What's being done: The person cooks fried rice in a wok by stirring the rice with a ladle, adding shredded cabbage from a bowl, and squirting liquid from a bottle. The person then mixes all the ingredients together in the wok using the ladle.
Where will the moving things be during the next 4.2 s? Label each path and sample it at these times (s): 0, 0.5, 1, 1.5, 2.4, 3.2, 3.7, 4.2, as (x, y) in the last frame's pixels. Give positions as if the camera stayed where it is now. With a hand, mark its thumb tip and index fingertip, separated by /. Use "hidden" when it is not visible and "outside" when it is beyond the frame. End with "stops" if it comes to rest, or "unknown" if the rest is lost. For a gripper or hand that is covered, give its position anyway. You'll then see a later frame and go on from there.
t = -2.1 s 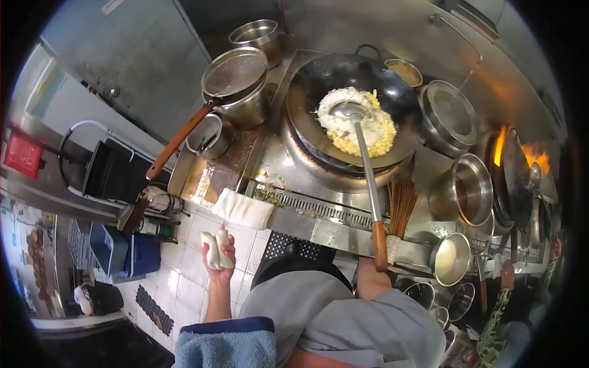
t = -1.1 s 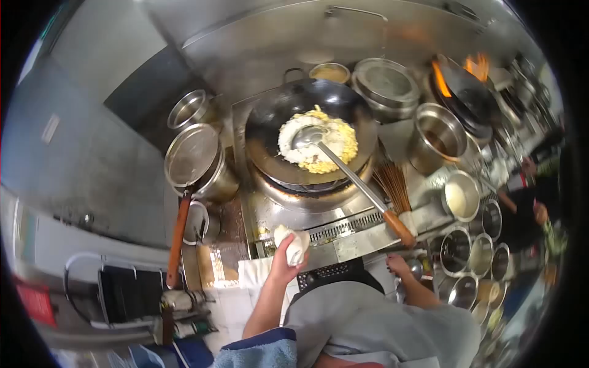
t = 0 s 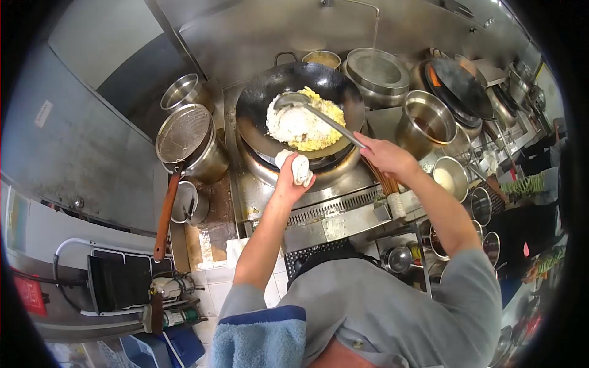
black wok: (300, 112) (302, 112) (305, 114) (314, 139) (300, 114) (297, 117) (298, 139) (300, 120)
metal ladle with wooden handle: (339, 129) (352, 125) (355, 160) (359, 157) (353, 144) (317, 74) (330, 60) (321, 1)
bunched white cloth: (294, 167) (296, 166) (310, 168) (323, 209) (299, 165) (306, 168) (305, 214) (294, 164)
left hand: (295, 154)/(301, 159) (296, 152)/(301, 158) (309, 160)/(312, 161) (321, 190)/(325, 191) (300, 155)/(308, 158) (308, 160)/(311, 162) (306, 195)/(307, 192) (297, 154)/(301, 157)
right hand: (368, 154)/(362, 136) (388, 169)/(380, 146) (387, 192)/(377, 170) (394, 201)/(385, 195) (394, 150)/(378, 141) (306, 21)/(313, 28) (313, 12)/(325, 19) outside

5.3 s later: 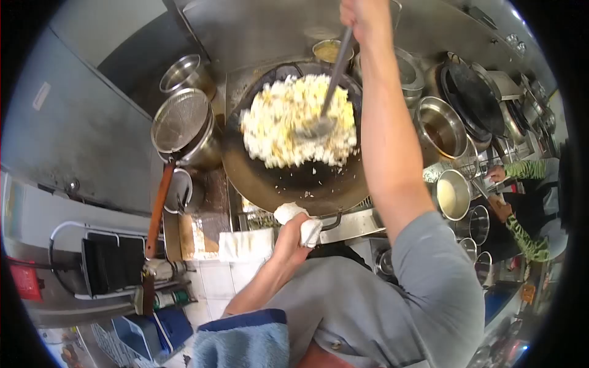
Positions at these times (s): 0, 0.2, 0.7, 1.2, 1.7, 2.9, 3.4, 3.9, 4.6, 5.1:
black wok: (300, 140) (305, 123) (302, 145) (297, 109) (301, 109) (299, 116) (295, 109) (299, 109) (302, 109) (294, 107)
metal ladle with wooden handle: (346, 48) (333, 72) (344, 13) (349, 70) (326, 44) outside (329, 75) (317, 52) (337, 86) (334, 36)
bunched white cloth: (299, 223) (303, 185) (303, 216) (293, 163) stops
left hand: (301, 191)/(303, 190) (303, 187)/(307, 187) (303, 196)/(306, 195) (300, 151)/(303, 156) (302, 154)/(305, 158) (298, 153)/(301, 155) (300, 155)/(303, 157) (300, 155)/(302, 157) (299, 155)/(304, 159) (302, 156)/(307, 160)
right hand: (340, 1)/(343, 12) (333, 19)/(340, 31) outside (339, 21)/(355, 31) (320, 0)/(325, 8) unknown

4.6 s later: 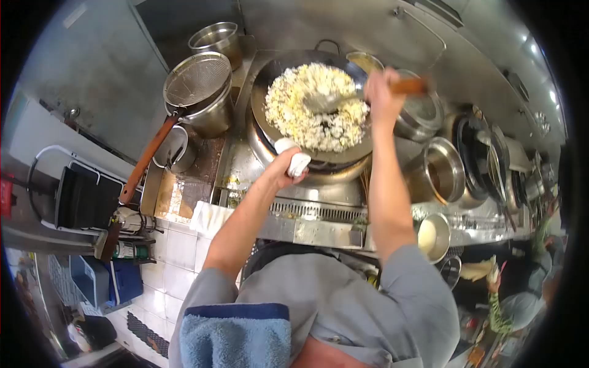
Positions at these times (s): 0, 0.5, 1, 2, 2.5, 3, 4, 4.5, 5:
black wok: (318, 107) (311, 102) (303, 107) (311, 117) (315, 135) (319, 111) (312, 105) stops
metal ladle with wooden handle: (361, 95) (374, 48) (353, 68) (363, 76) (396, 100) (401, 26) (346, 61) (359, 86) (343, 80)
bunched white cloth: (293, 157) (294, 157) (300, 157) (296, 174) (290, 208) (294, 157) stops
left hand: (301, 149)/(304, 155) (302, 151)/(306, 157) (304, 149)/(312, 155) (301, 171)/(304, 171) (301, 195)/(301, 194) (301, 150)/(303, 153) (302, 153)/(306, 156) (302, 151)/(306, 155) (305, 156)/(306, 157)
right hand: (375, 65)/(384, 78) (388, 17)/(393, 27) (367, 36)/(360, 29) (384, 30)/(391, 41) (415, 45)/(416, 62) outside (361, 14)/(367, 23) (377, 48)/(387, 62) (363, 31)/(367, 42)

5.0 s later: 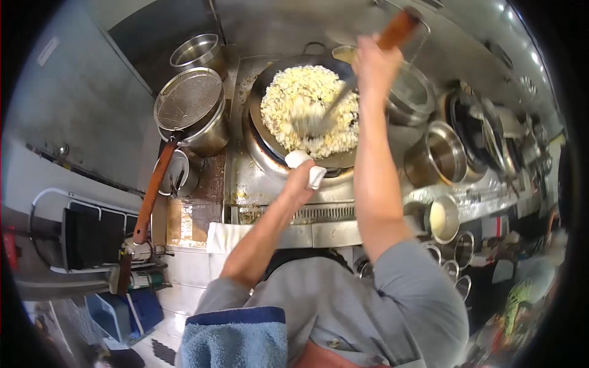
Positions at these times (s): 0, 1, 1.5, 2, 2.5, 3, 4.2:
black wok: (313, 111) (320, 123) (312, 110) (305, 111) (304, 111) (312, 111) hidden
metal ladle with wooden handle: (350, 86) (408, 13) (365, 85) (344, 80) (367, 90) (354, 69) hidden

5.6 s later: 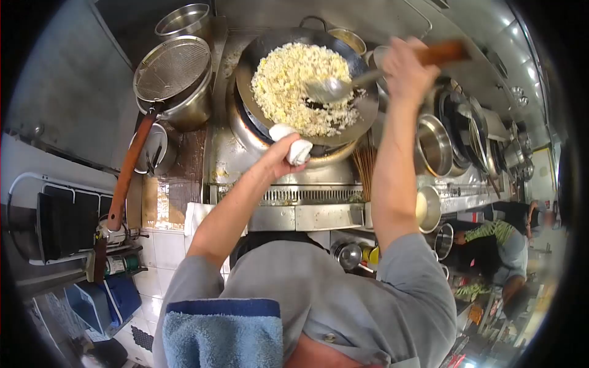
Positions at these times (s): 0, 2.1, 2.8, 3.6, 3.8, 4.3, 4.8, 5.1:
black wok: (307, 87) (317, 94) (308, 85) (300, 86) (303, 88) (316, 99) (339, 123) (335, 115)
metal ladle with wooden handle: (377, 74) (449, 29) (365, 34) (381, 91) (373, 51) (372, 60) (430, 68) (413, 61)
bunched white cloth: (292, 144) (289, 142) (291, 143) (291, 143) (291, 142) (302, 156) (317, 214) (309, 194)
left hand: (299, 136)/(305, 143) (297, 134)/(299, 137) (299, 137)/(302, 141) (298, 135)/(303, 141) (300, 136)/(304, 141) (306, 156)/(307, 153) (323, 193)/(323, 191) (313, 178)/(317, 180)
right hand: (394, 48)/(403, 67) outside/(469, 7) outside/(389, 5) (397, 53)/(406, 71) (402, 21)/(411, 37) (399, 13)/(403, 23) (445, 31)/(452, 45) (432, 27)/(435, 41)

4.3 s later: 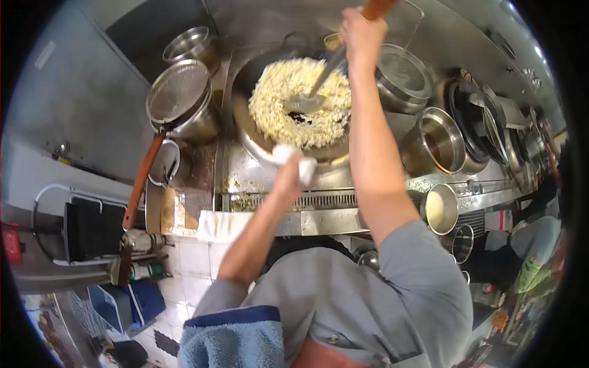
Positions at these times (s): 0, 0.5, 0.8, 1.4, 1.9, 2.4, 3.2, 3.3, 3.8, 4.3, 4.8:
black wok: (300, 106) (319, 125) (313, 118) (296, 104) (287, 94) (287, 94) (300, 93) (302, 92) (312, 107) (308, 114) (301, 108)
metal ladle with wooden handle: (337, 57) (392, 50) (374, 48) (364, 152) (342, 155) (360, 130) (335, 105) (351, 116) (372, 196) (371, 202) (374, 136)
bunched white cloth: (296, 162) (311, 217) (300, 197) (282, 160) (257, 210) (252, 197) (281, 150) (279, 151) (285, 167) (286, 173) (288, 164)
left hand: (299, 161)/(302, 159) (315, 196)/(316, 194) (303, 182)/(307, 183) (286, 154)/(290, 157) (265, 206)/(269, 199) (262, 193)/(265, 183) (288, 138)/(291, 146) (288, 140)/(290, 147) (289, 157)/(294, 159) (292, 161)/(296, 167) (291, 156)/(295, 158)
right hand: (353, 3)/(358, 12) (398, 5)/(410, 18) (386, 6)/(393, 20) (402, 170)/(396, 148) (353, 187)/(352, 164) (381, 162)/(369, 133) (364, 151)/(353, 117) (380, 166)/(369, 129) (391, 239)/(377, 225) (388, 254)/(382, 255) (384, 220)/(379, 216)

